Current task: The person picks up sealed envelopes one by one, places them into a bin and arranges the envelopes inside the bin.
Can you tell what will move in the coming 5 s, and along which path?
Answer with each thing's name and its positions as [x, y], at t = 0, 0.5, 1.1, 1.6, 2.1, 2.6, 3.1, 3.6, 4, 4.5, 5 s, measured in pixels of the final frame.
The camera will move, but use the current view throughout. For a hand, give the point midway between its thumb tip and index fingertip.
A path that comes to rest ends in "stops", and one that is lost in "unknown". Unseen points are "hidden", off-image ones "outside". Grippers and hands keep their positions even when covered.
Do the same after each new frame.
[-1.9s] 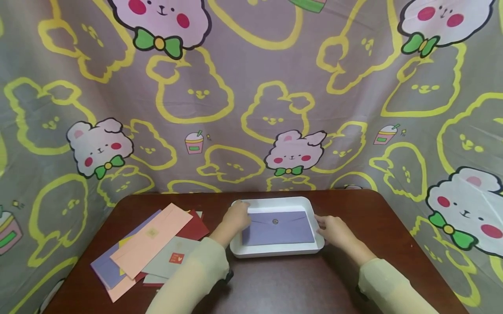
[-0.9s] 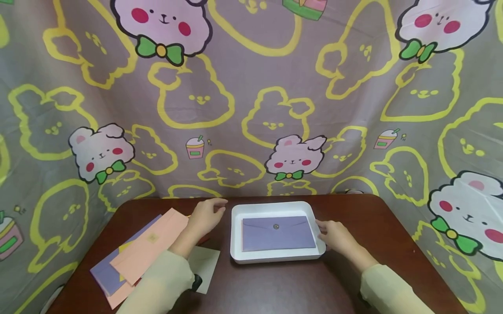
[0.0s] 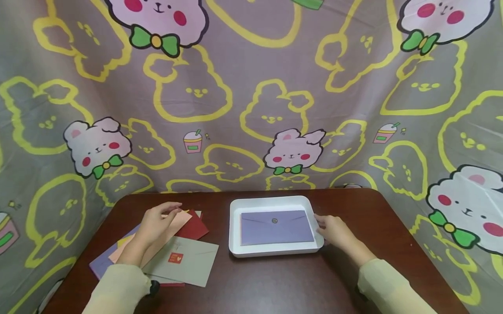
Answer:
pink envelope with gold seal: [169, 230] [169, 230] [169, 230] [148, 245] [146, 245] [150, 246] [153, 245] stops
left hand: [178, 208] [153, 217] [141, 239] [139, 242] [133, 245] [135, 242] [134, 237] [130, 233] [130, 233] [133, 232] [127, 232]

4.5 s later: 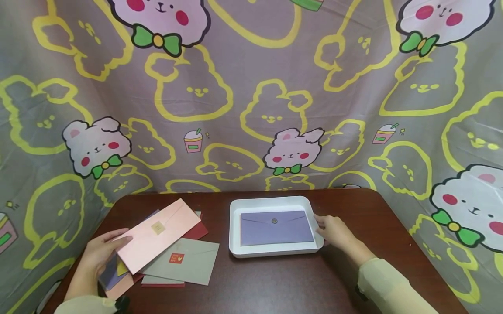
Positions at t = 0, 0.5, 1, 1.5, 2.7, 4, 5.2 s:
pink envelope with gold seal: [159, 234] [158, 232] [158, 229] [167, 222] [220, 214] [272, 219] [275, 224]
left hand: [132, 233] [125, 232] [122, 228] [127, 220] [184, 206] [243, 205] [245, 212]

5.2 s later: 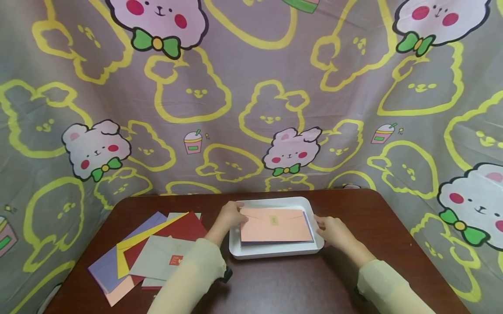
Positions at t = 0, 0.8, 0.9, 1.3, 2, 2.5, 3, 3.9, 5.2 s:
left hand: [245, 213] [248, 225] [248, 227] [248, 230] [248, 228] [246, 205] [239, 196] [205, 199] [160, 245]

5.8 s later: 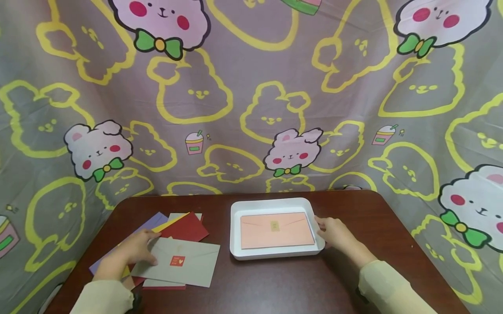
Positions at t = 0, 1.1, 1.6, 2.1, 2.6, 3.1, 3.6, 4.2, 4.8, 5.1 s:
gray envelope with red heart sticker: [177, 262] [179, 259] [179, 259] [177, 257] [176, 249] [177, 231] [197, 219] [225, 207] [254, 210] [262, 214]
left hand: [158, 250] [147, 244] [145, 242] [144, 244] [139, 239] [140, 227] [159, 215] [186, 205] [217, 203] [228, 204]

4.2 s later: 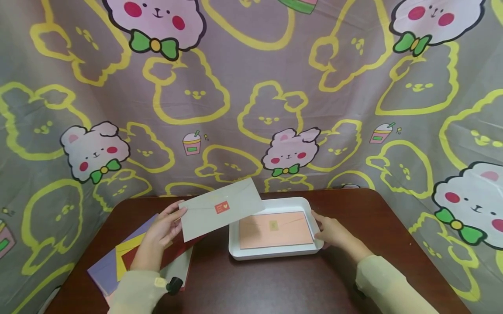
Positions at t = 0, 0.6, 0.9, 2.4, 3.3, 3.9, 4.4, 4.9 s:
gray envelope with red heart sticker: [220, 209] [249, 212] [258, 215] [274, 225] stops
left hand: [184, 206] [215, 203] [226, 204] [246, 215] [244, 226] [244, 225] [243, 220] [248, 203]

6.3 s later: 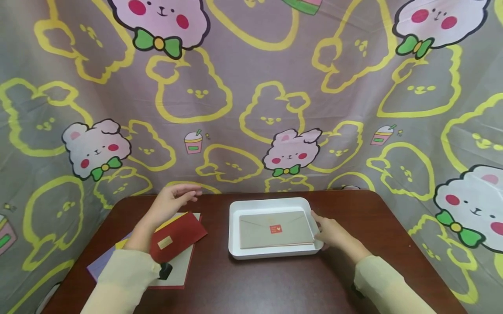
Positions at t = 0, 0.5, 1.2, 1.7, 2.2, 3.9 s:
left hand: [198, 192] [172, 208] [154, 236] [151, 244] [138, 252] unknown

